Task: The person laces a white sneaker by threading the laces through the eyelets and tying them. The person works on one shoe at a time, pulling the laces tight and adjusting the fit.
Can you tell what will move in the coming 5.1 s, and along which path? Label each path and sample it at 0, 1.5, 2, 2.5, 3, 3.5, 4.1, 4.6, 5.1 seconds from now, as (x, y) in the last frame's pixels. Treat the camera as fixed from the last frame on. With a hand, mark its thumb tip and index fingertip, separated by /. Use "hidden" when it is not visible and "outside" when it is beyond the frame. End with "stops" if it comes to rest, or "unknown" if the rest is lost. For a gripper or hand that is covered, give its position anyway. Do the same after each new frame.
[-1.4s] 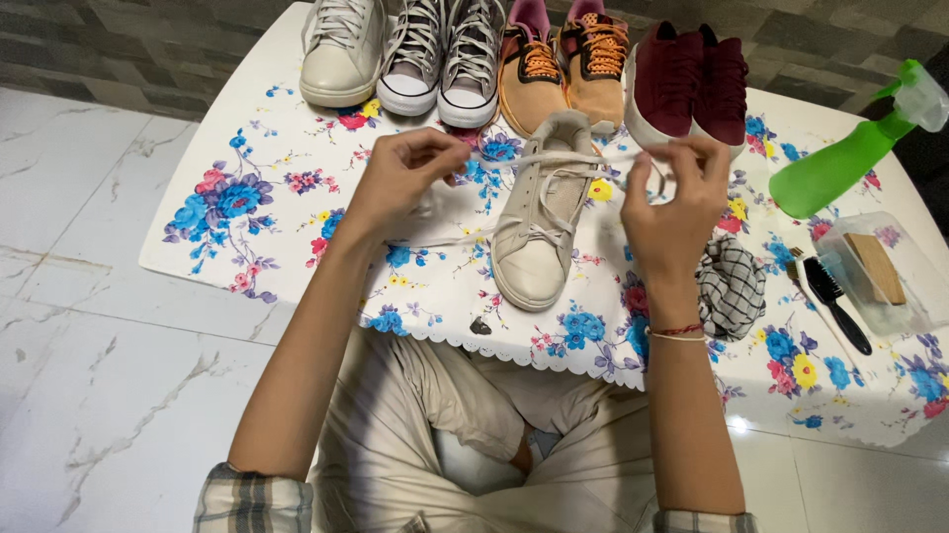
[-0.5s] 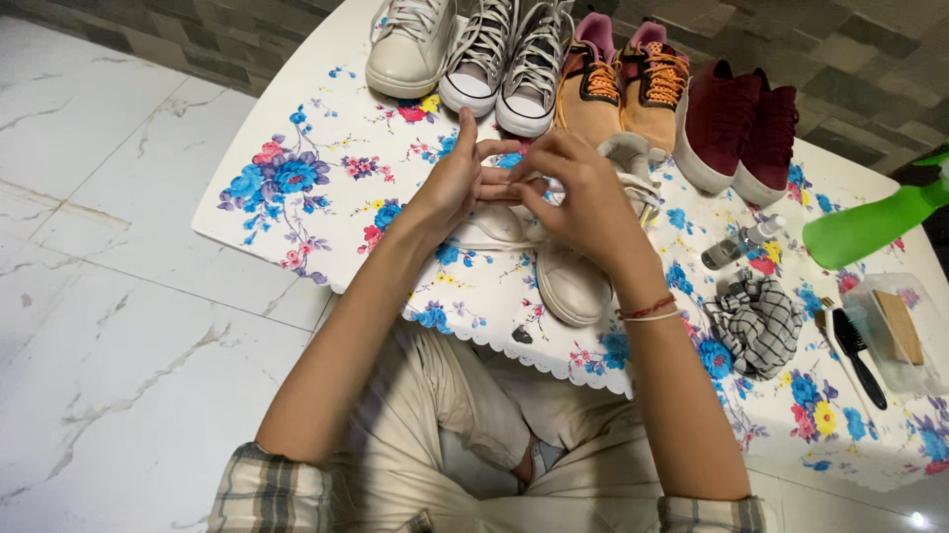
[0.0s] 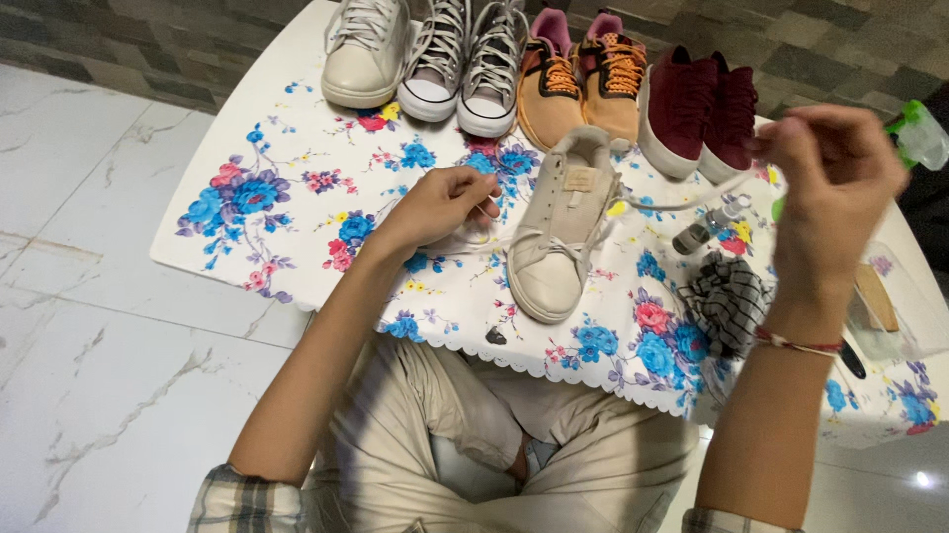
white shoelace: (556, 241) (545, 240) (538, 240) (538, 240) (556, 238) (533, 228) (530, 229) (558, 236) (548, 233)
left hand: (496, 176)/(499, 201) (541, 232)/(538, 228) (535, 230)/(537, 224) (536, 218)/(535, 221) (519, 219)/(523, 215) (478, 165)/(480, 164) (456, 156)/(455, 139) (549, 227)/(547, 212) (502, 199)/(504, 199)
right hand: (783, 122)/(791, 117) (560, 223)/(562, 212) (556, 224)/(557, 220) (550, 221)/(548, 213) (602, 187)/(610, 207) (594, 202)/(602, 220) (598, 203)/(603, 218) stops

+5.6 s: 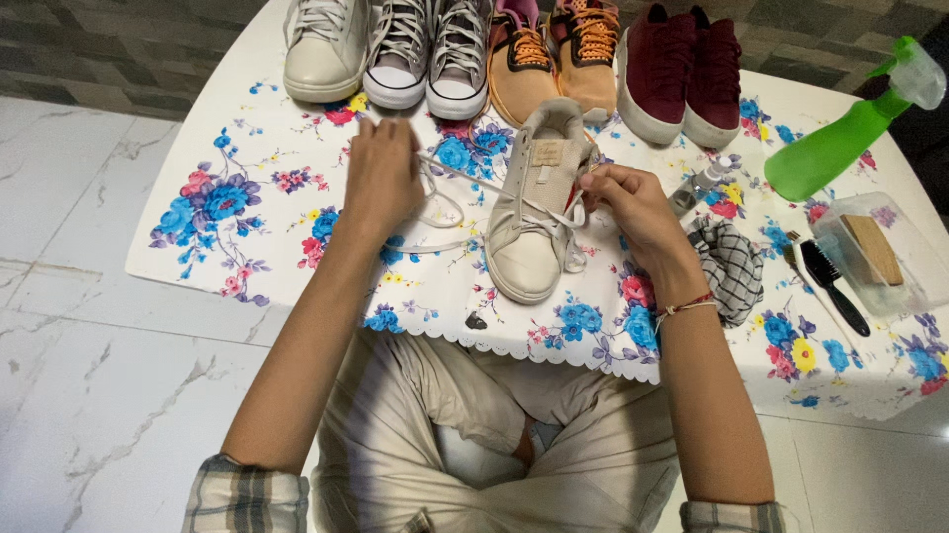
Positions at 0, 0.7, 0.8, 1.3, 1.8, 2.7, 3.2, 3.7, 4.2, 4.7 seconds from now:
white shoelace: (512, 207) (529, 216) (523, 212) (507, 209) (531, 220) (510, 205) (505, 205) (490, 209) (489, 212) (456, 216)
left hand: (412, 162)/(418, 150) (489, 180)/(488, 178) (473, 171)/(470, 164) (415, 156)/(410, 154) (507, 202)/(507, 195) (440, 177)/(426, 170) (434, 154)/(421, 159) (468, 129)/(453, 117) (475, 144)/(476, 161) (400, 162)/(396, 158)

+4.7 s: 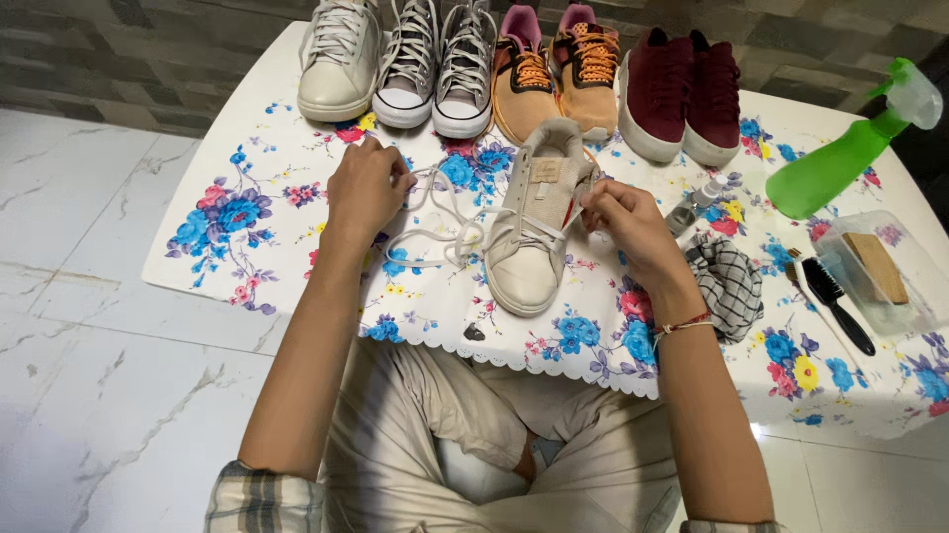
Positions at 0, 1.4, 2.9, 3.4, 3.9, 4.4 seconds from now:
white shoelace: (460, 231) (463, 226) (549, 237) (554, 238) (549, 236) (525, 227)
left hand: (406, 179)/(402, 175) (438, 152)/(425, 149) (561, 218)/(561, 213) (569, 217)/(560, 213) (565, 223)/(563, 215) (538, 176)/(535, 144)
right hand: (587, 201)/(583, 210) (576, 189)/(576, 211) (581, 215)/(580, 213) stops

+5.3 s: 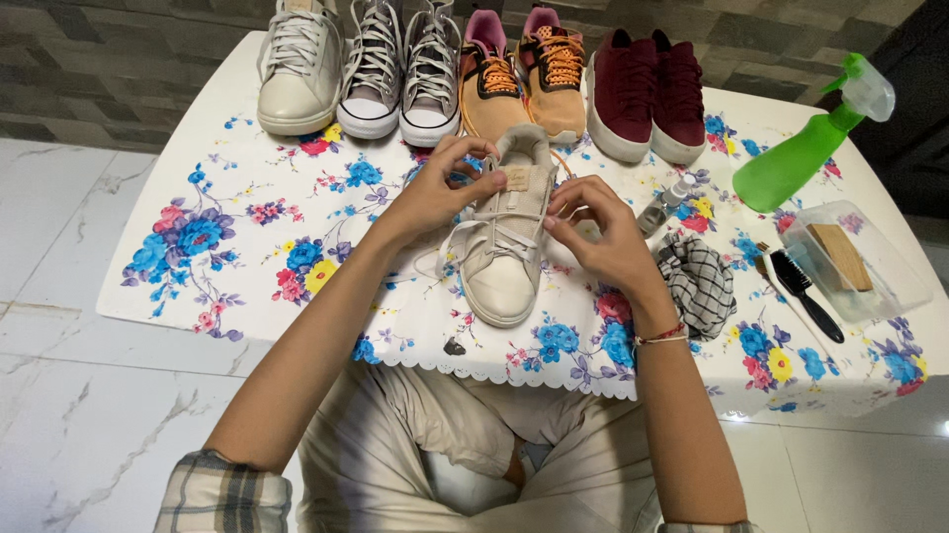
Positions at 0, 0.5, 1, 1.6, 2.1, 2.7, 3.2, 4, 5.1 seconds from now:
white shoelace: (497, 234) (503, 234) (505, 231) (502, 233) (510, 231) (506, 235) (513, 230) (512, 232) (525, 232)
right hand: (544, 222)/(549, 209) (565, 208)/(572, 209) (588, 200)/(568, 196) (562, 211)/(567, 214) (588, 220)/(592, 222) (548, 216)/(552, 217) (581, 213)/(588, 219) (548, 221)/(551, 223) (611, 172)/(588, 181)

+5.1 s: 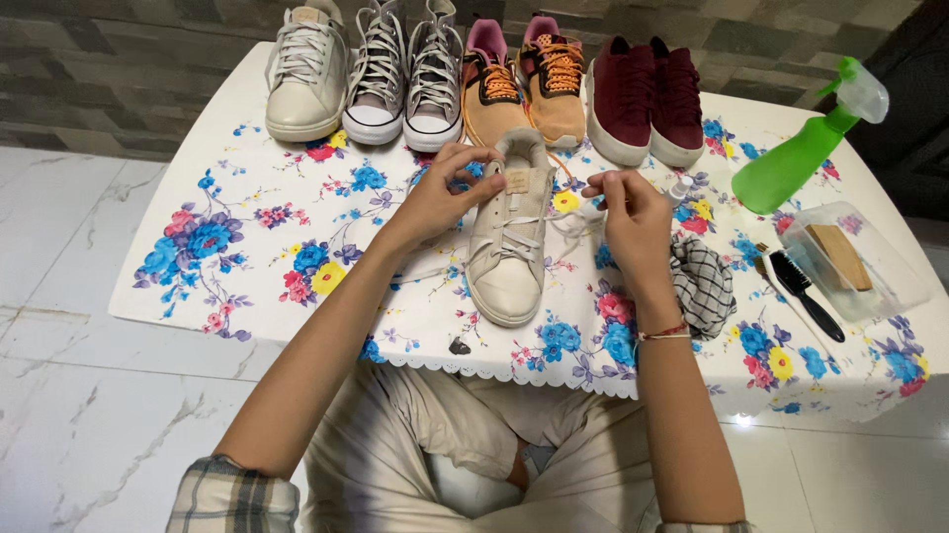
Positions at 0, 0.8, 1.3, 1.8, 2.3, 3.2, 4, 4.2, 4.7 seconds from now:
white shoelace: (526, 232) (525, 239) (528, 240) (534, 241) (513, 238) (506, 233) (513, 229) (511, 224) (496, 220)
left hand: (505, 181)/(500, 158) (497, 168)/(500, 153) (499, 175)/(499, 155) (507, 189)/(482, 192) (494, 183)/(485, 198) (491, 189)/(493, 190) (472, 190)/(477, 198) (460, 187)/(458, 195) (390, 191)/(378, 164)
right hand: (610, 173)/(588, 181) (577, 257)/(559, 246) (571, 272)/(573, 254) (595, 224)/(600, 207) (514, 202)/(515, 186) (504, 203)/(501, 196) (532, 177)/(553, 188) (542, 177)/(554, 190) (549, 177)/(554, 190)

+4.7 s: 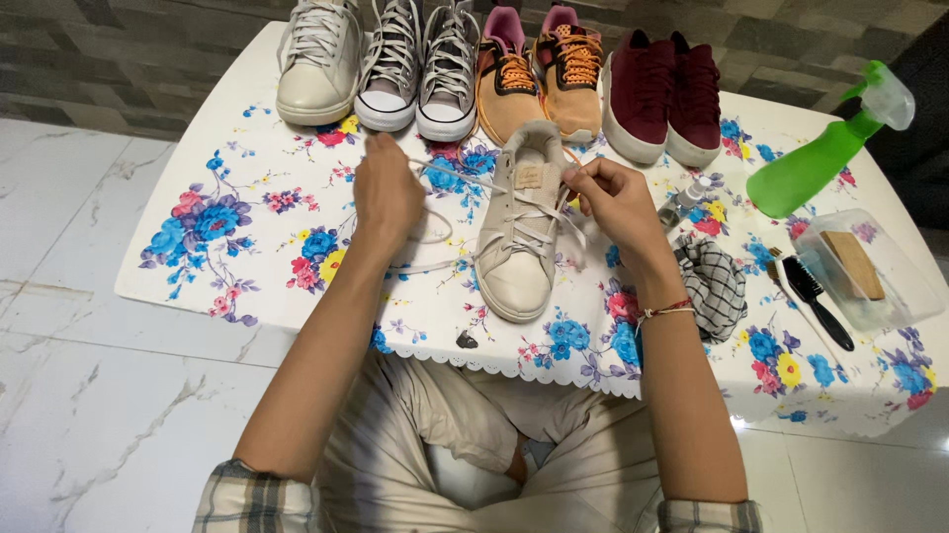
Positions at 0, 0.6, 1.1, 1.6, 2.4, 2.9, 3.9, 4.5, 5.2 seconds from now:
white shoelace: (507, 215) (532, 221) (525, 215) (505, 214) (522, 216) (507, 212) (525, 219) (521, 217) (497, 218)
left hand: (401, 181)/(389, 154) (513, 193)/(510, 171) (488, 178)/(488, 175) (419, 167)/(415, 169) (485, 183)/(483, 179) (430, 175)/(424, 179) (505, 193)/(497, 195) (495, 189)/(484, 191) (463, 155)/(445, 164)

